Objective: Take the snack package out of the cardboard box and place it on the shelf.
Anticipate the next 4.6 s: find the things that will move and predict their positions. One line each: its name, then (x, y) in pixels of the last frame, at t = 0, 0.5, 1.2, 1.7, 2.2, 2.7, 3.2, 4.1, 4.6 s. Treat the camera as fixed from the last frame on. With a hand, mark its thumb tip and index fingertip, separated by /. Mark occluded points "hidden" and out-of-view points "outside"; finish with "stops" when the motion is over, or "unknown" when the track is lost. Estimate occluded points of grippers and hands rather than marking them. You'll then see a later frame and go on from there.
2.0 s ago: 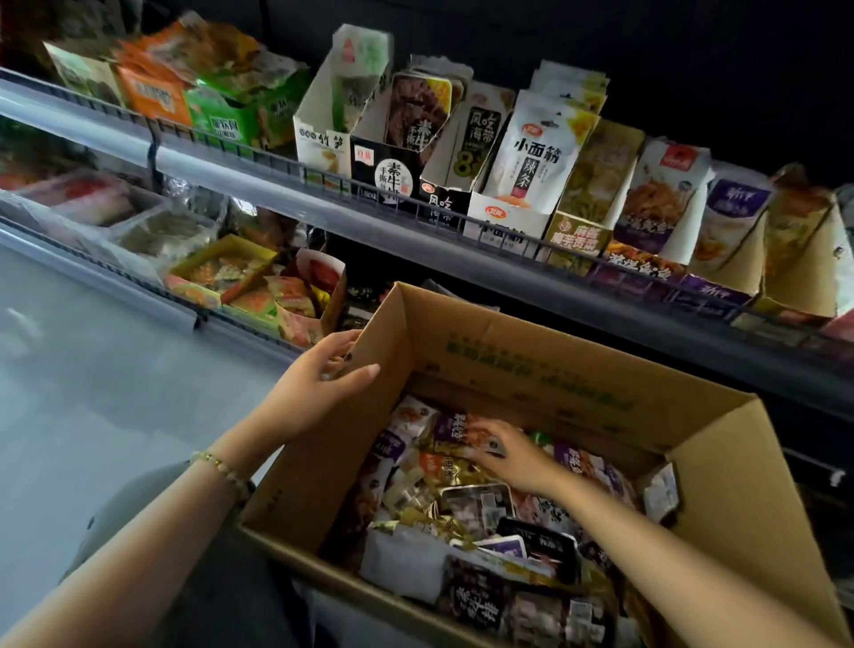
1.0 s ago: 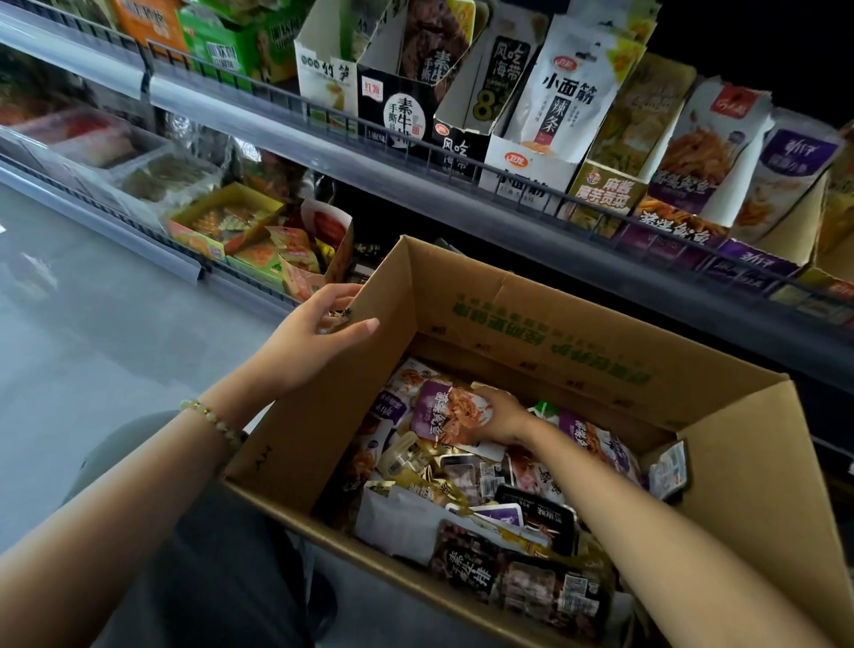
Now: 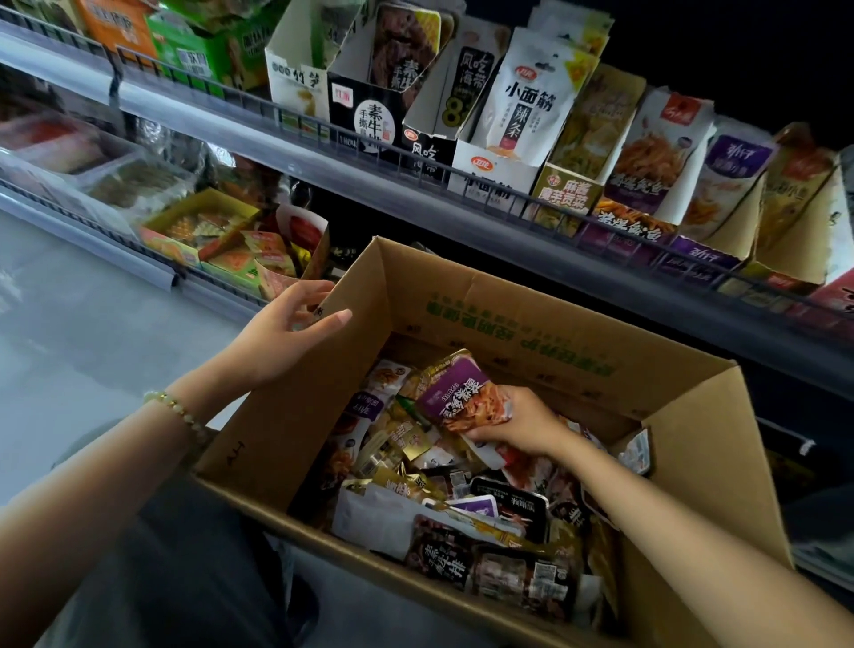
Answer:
purple and white squid snack packet: (467, 398) (579, 339) (582, 310) (605, 304) (752, 116) (651, 157) stops
yellow konjac snack packet: (434, 374) (578, 253) (530, 330) (571, 376) (573, 200) (557, 174) (569, 148) (627, 86) (590, 136)
gold fish snack packet: hidden (514, 327) (504, 352) (512, 369) (526, 222) (515, 198) (528, 185) (511, 104) (513, 127)
left hand: (349, 311)/(339, 281) (583, 341)/(586, 339) (548, 302)/(551, 309) (581, 329)/(573, 336) (568, 162)/(562, 179) (547, 147)/(545, 160) (557, 118)/(555, 125) (535, 93)/(525, 108) (529, 120)/(527, 130)
right hand: (466, 439)/(472, 410) (551, 369)/(534, 341) (621, 326)/(604, 318) (637, 311)/(617, 306) (761, 117)/(771, 110) (656, 144)/(661, 110) (644, 98)/(636, 102) (649, 74)/(664, 64) (609, 104)/(612, 81)

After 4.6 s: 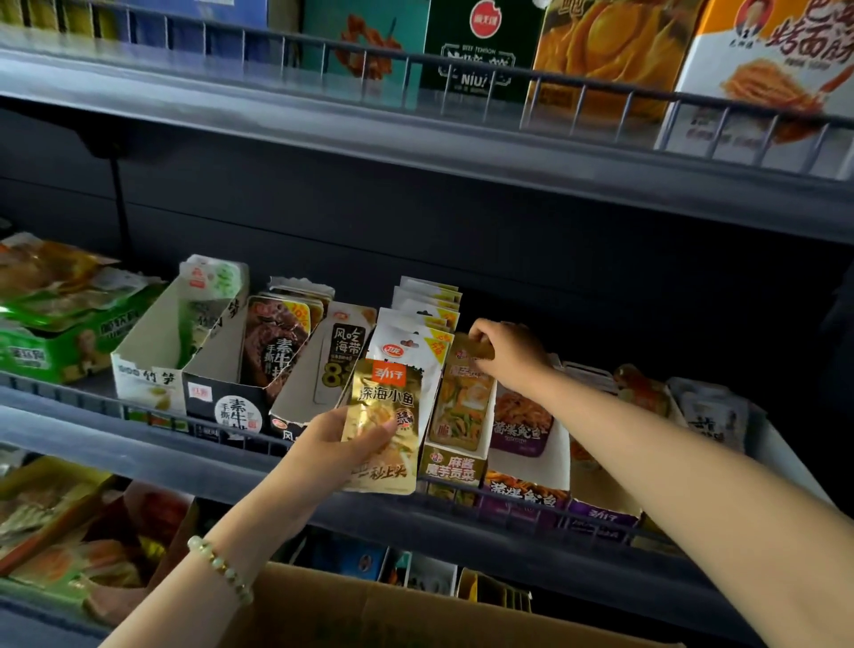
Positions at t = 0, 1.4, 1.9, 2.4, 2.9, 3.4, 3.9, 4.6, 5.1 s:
gold fish snack packet: (382, 426) (747, 418) (649, 442) (645, 436) stops
left hand: (396, 422)/(397, 426) (698, 511)/(664, 467) (656, 520)/(638, 513) (664, 519)/(649, 510) outside/(500, 592) outside outside outside outside
right hand: (474, 362)/(472, 344) (766, 403)/(760, 388) (645, 429)/(636, 398) (647, 422)/(638, 381) (662, 600)/(627, 548) outside outside outside outside

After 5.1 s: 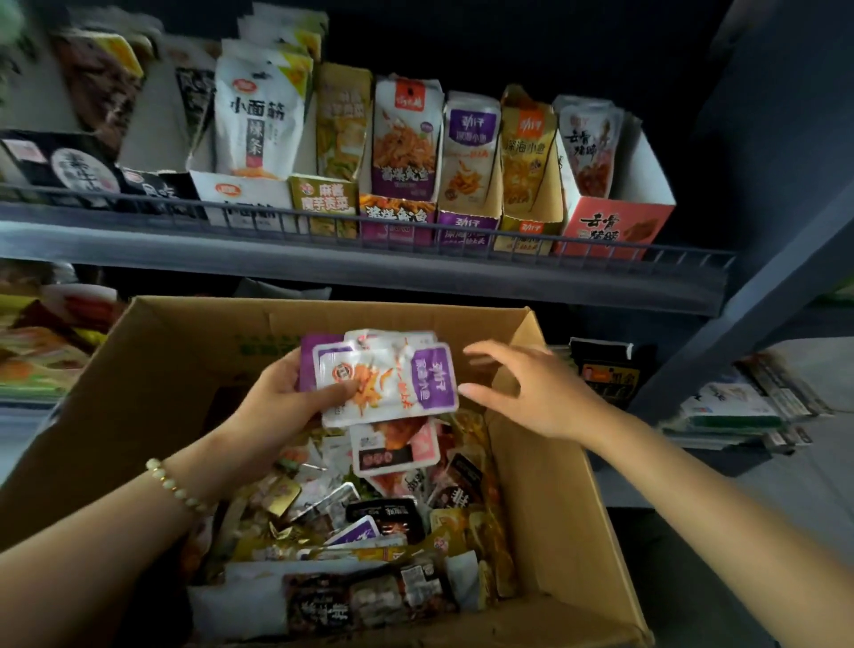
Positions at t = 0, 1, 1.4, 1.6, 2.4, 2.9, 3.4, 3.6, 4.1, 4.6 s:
white and purple fish snack packets: (388, 382) (331, 321) (308, 338) (311, 351) (371, 355) (354, 335) (344, 324) (358, 312) (505, 166) (474, 160)
white and pink pork trotter packet: (394, 434) (236, 304) (221, 309) (209, 306) (283, 334) (274, 324) (270, 307) (266, 289) (354, 196) (352, 166)
purple and white squid snack packet: (320, 363) (306, 402) (285, 409) (271, 397) (330, 415) (327, 414) (322, 410) (317, 387) (356, 266) (341, 239)
left hand: (358, 382)/(354, 360) (305, 318)/(330, 329) (303, 326)/(309, 319) (253, 292)/(296, 304) (329, 341)/(352, 338) (326, 337)/(334, 333) (316, 317)/(339, 322) (322, 297)/(335, 302) (353, 171)/(363, 186) (354, 148)/(359, 162)
right hand: (457, 386)/(457, 347) (395, 311)/(400, 302) (345, 351)/(346, 349) (349, 357)/(352, 337) (392, 338)/(390, 340) (388, 315)/(395, 295) (392, 311)/(366, 325) (399, 304)/(385, 309) (518, 162)/(524, 153) (467, 157)/(478, 146)

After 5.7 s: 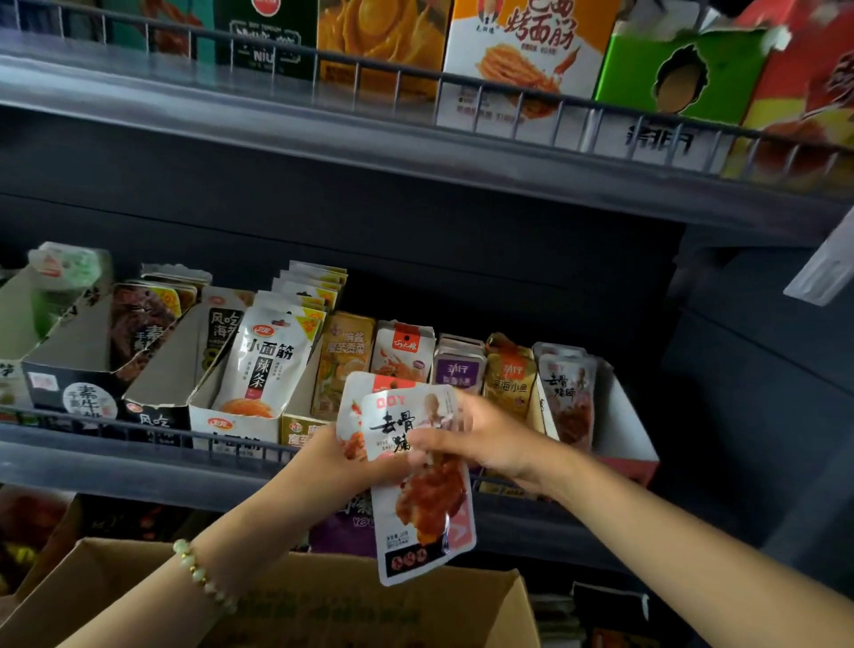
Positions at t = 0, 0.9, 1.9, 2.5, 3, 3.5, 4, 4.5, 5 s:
white and pink pork trotter packet: (418, 474) (577, 401) (570, 397) stops
purple and white squid snack packet: (350, 488) (465, 452) (450, 454) (385, 418) (414, 336) (396, 376) stops
left hand: (424, 460)/(416, 436) (518, 442)/(474, 436) (471, 451)/(454, 442) (384, 471)/(361, 476) (365, 415)/(363, 389) (368, 434)/(351, 422) (348, 463)/(357, 421) outside outside
right hand: (406, 438)/(406, 402) (567, 387)/(573, 361) (525, 355)/(519, 344) (407, 391)/(400, 383) (418, 320)/(427, 307) (398, 364)/(396, 338) (428, 399)/(420, 366) outside/(451, 619) (467, 647)/(458, 621)

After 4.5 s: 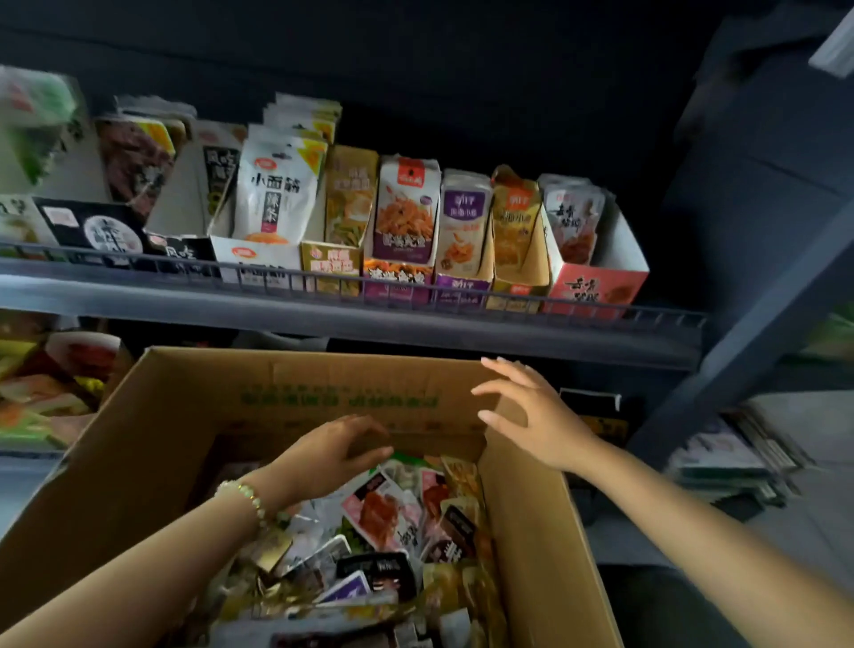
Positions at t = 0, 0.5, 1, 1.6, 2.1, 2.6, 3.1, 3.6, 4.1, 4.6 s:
black vegetarian steak packet: (451, 532) (451, 532) (451, 543) (343, 443) (333, 426) (348, 414) (360, 410) (285, 347) (205, 289) (127, 92)
pair of gold fish snack packets: (460, 478) (460, 478) (468, 465) (310, 312) (273, 350) (276, 348) (286, 363) (203, 333) (68, 278) outside
white and pink pork trotter packet: (434, 492) (434, 492) (439, 472) (273, 355) (284, 415) (298, 448) (303, 464) (273, 421) (177, 355) (71, 296)
white and pink pork trotter packet: (382, 512) (403, 510) hidden hidden (337, 544) (353, 523) (309, 521) (292, 500) stops
left hand: (392, 453)/(386, 441) (457, 513)/(446, 518) (454, 506)/(454, 495) (316, 373)/(321, 356) (330, 429)/(322, 393) (281, 367)/(319, 371) (307, 391)/(332, 381) (253, 334)/(269, 329) (100, 266)/(126, 269) outside
right hand: (478, 412)/(465, 395) (479, 411)/(470, 396) (481, 413)/(472, 397) (340, 438)/(363, 375) (355, 408)/(348, 415) (356, 422)/(364, 395) (361, 410)/(365, 397) (322, 400)/(332, 378) (232, 309)/(245, 289) (147, 97)/(154, 86)

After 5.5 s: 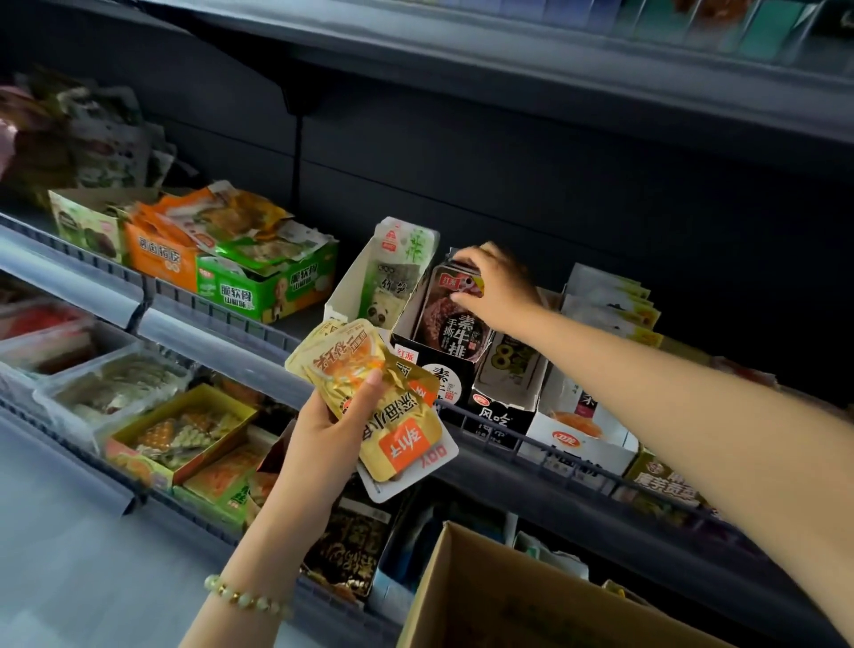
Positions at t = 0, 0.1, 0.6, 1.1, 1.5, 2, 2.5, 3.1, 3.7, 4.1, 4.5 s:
pair of gold fish snack packets: (370, 397) (372, 399) (532, 483) outside outside outside outside outside outside outside outside
white and pink pork trotter packet: (407, 465) (409, 469) (545, 594) outside outside outside outside outside outside outside outside
left hand: (374, 368)/(383, 365) (376, 369)/(383, 368) (518, 455)/(522, 438) (788, 639)/(715, 579) outside outside outside outside outside (850, 483)/outside outside
right hand: (451, 293)/(456, 260) (447, 282)/(447, 271) (540, 497)/(545, 462) (819, 592)/(778, 578) outside outside outside outside outside outside outside

